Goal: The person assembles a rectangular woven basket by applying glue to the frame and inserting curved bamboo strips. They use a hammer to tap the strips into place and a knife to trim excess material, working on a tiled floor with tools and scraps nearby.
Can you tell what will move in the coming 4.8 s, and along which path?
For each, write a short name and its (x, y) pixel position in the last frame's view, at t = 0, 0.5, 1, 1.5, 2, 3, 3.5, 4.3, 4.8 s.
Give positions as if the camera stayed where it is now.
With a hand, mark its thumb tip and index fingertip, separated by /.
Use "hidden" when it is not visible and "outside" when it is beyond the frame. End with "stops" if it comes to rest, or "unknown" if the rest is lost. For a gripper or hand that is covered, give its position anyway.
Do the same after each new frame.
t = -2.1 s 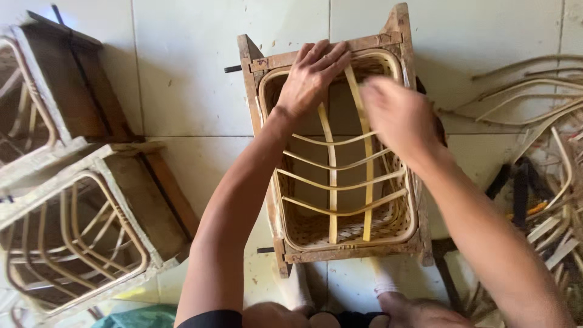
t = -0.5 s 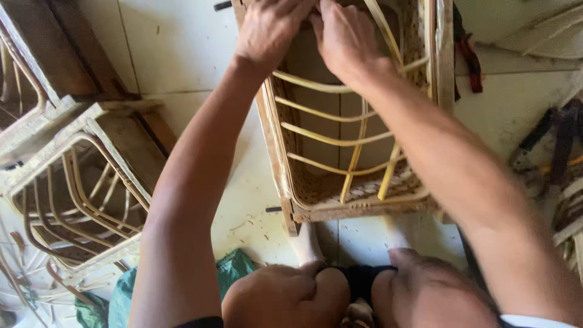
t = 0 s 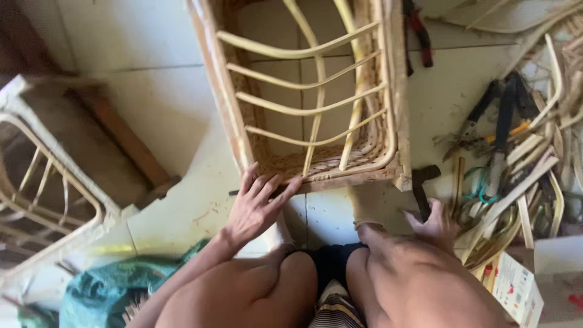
woven basket in wooden mold: (305, 73) (309, 78) (330, 71) (325, 62) (319, 66) (309, 65) (308, 68) (313, 77) (314, 79)
hammer: (423, 196) (420, 208) (322, 196) (263, 124) (242, 52) outside outside (454, 180) (373, 193)
left hand: (277, 201)/(298, 179) (280, 186)/(245, 157) (237, 166)/(261, 146) (230, 161)/(258, 140) (273, 153)/(230, 120) (290, 195)/(305, 170) (295, 195)/(302, 168) (302, 195)/(298, 172) (251, 170)/(231, 150)
right hand: (382, 239)/(397, 222) (395, 253)/(393, 223) (347, 202)/(329, 177) (281, 131)/(276, 114) (250, 60)/(253, 55) outside outside (447, 192)/(451, 165) (395, 204)/(385, 184)

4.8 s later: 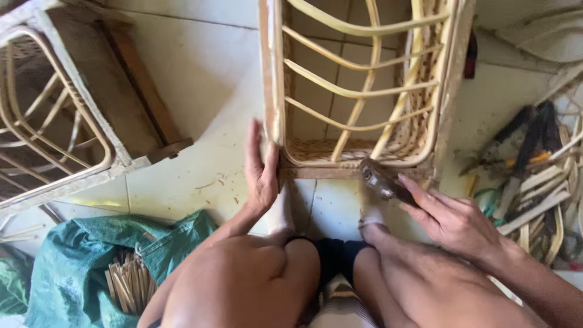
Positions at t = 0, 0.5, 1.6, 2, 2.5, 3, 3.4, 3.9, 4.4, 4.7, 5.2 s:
woven basket in wooden mold: (360, 64) (365, 50) (377, 47) (374, 35) (378, 37) (367, 40) (363, 45) (382, 40) (375, 39) (369, 67) (455, 66)
hammer: (403, 193) (327, 174) outside (498, 83) outside (307, 2) outside (473, 143) (451, 159) stops
white cardboard box of glue bottles: (558, 292) hidden hidden hidden hidden hidden hidden hidden hidden hidden outside
left hand: (271, 145)/(254, 120) (254, 136)/(275, 118) outside outside (299, 85)/(283, 57) (296, 84)/(282, 54) (294, 81)/(282, 56) (286, 46)/(276, 15) (241, 5)/(257, 18) (248, 26)/(248, 31) (357, 50)/(346, 44)
right hand: (412, 209)/(407, 187) (342, 192)/(326, 163) outside (490, 99)/(491, 74) (396, 9)/outside (314, 13)/outside (361, 17)/(356, 16) (470, 156)/(477, 145) (445, 134)/(451, 131) (458, 116)/(463, 103) (516, 310)/(516, 309)

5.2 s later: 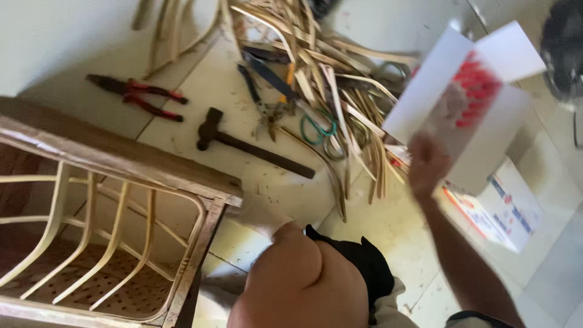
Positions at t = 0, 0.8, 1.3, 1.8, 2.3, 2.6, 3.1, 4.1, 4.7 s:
glue bottle with red cap: hidden (412, 132) (308, 191) (177, 152) (162, 182) (165, 179) (170, 180) (211, 176) (166, 183)
white cardboard box of glue bottles: (465, 105) (437, 122) stops
large brass-handled scissors: (335, 137) (335, 137) (335, 137) (335, 137) (335, 137) (335, 137) (333, 130) (294, 181) (205, 235)
left hand: (45, 240)/(43, 238) (299, 204)/(289, 142) (325, 197)/(315, 184) (189, 141)/(184, 126) (176, 171)/(164, 148) (182, 168)/(170, 146) (187, 168)/(178, 146) (230, 169)/(212, 153) (188, 179)/(171, 167)
right hand: (414, 146)/(414, 144) (412, 150)/(408, 144) (380, 190)/(368, 184) (323, 134)/(320, 127) (376, 87)/(377, 70) (333, 129)/(342, 102) (339, 135)/(350, 129) (306, 189)/(325, 133) (265, 212)/(281, 122)

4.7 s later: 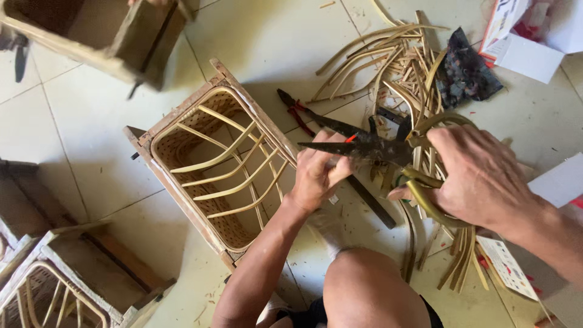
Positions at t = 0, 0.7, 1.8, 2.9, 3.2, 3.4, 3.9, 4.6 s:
glue bottle with red cap: (337, 153) (318, 138) (323, 145) (319, 156) (291, 163) (287, 179) (280, 179) (250, 176)
large brass-handled scissors: (401, 155) (452, 201) (430, 230) stops
left hand: (349, 158)/(348, 145) (342, 142)/(330, 121) (337, 138)/(337, 131) (332, 152)/(328, 133) (302, 159)/(301, 139) (296, 173)/(298, 155) (293, 171)/(288, 158) (249, 170)/(255, 159)
right hand: (393, 197)/(434, 142) (437, 202)/(450, 197) (531, 238)/(566, 240) (407, 258)/(403, 256) (404, 221)/(396, 227) (344, 157)/(342, 156) (278, 151)/(278, 146) (353, 133)/(350, 130)

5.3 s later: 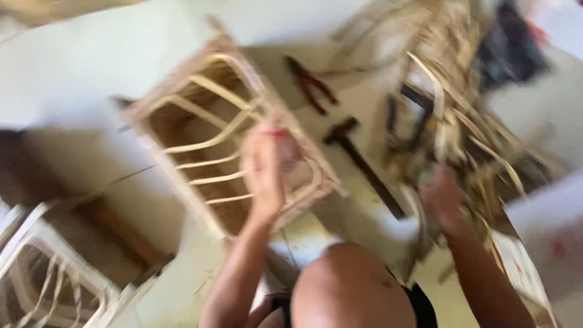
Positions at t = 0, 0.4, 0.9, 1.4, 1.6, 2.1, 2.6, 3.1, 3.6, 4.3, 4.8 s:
glue bottle with red cap: (278, 146) (282, 166) (256, 165) (255, 160) (253, 159) (254, 158) (260, 120) (183, 73) (201, 81) (194, 78) (191, 79)
green-handled scissors: (426, 175) (438, 181) (439, 162) (273, 146) (272, 145) (331, 137) (435, 145) stops
left hand: (267, 138)/(273, 119) (267, 137)/(280, 119) (240, 137)/(232, 101) (241, 139)/(228, 106) (238, 138)/(226, 107) (238, 133)/(224, 104) (258, 110)/(272, 94) (158, 59)/(164, 33) (169, 149)/(159, 144) stops
right hand: (424, 180)/(435, 168) (434, 190)/(449, 192) (426, 157)/(438, 149) (268, 156)/(271, 129) (267, 157)/(269, 130) (316, 142)/(324, 133) (355, 123)/(355, 103) (200, 87)/(193, 76) (209, 92)/(197, 73) (203, 87)/(189, 71) (197, 85)/(188, 73)

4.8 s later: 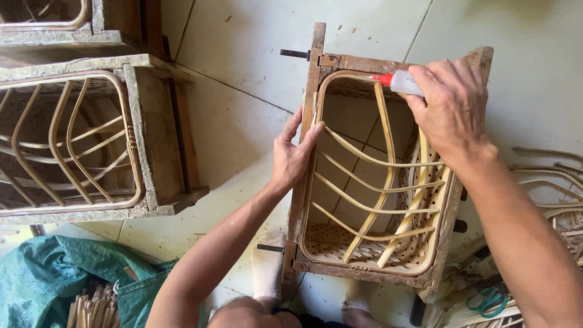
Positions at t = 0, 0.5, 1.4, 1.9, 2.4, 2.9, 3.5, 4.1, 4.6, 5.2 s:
woven basket in wooden mold: (380, 171) (379, 170) (376, 168) (368, 167) (366, 165) stops
glue bottle with red cap: (405, 83) (421, 82) (454, 86) (492, 82) (487, 84) (483, 169) (467, 162) (458, 200) (454, 222) (449, 257)
right hand: (402, 93)/(413, 77) (415, 96)/(430, 75) (454, 92)/(464, 79) (487, 93)/(498, 76) (487, 92)/(499, 80) (481, 166)/(471, 165) (464, 159)/(458, 172) (457, 200)/(449, 210) (456, 222)/(447, 230) (447, 258)/(442, 265)

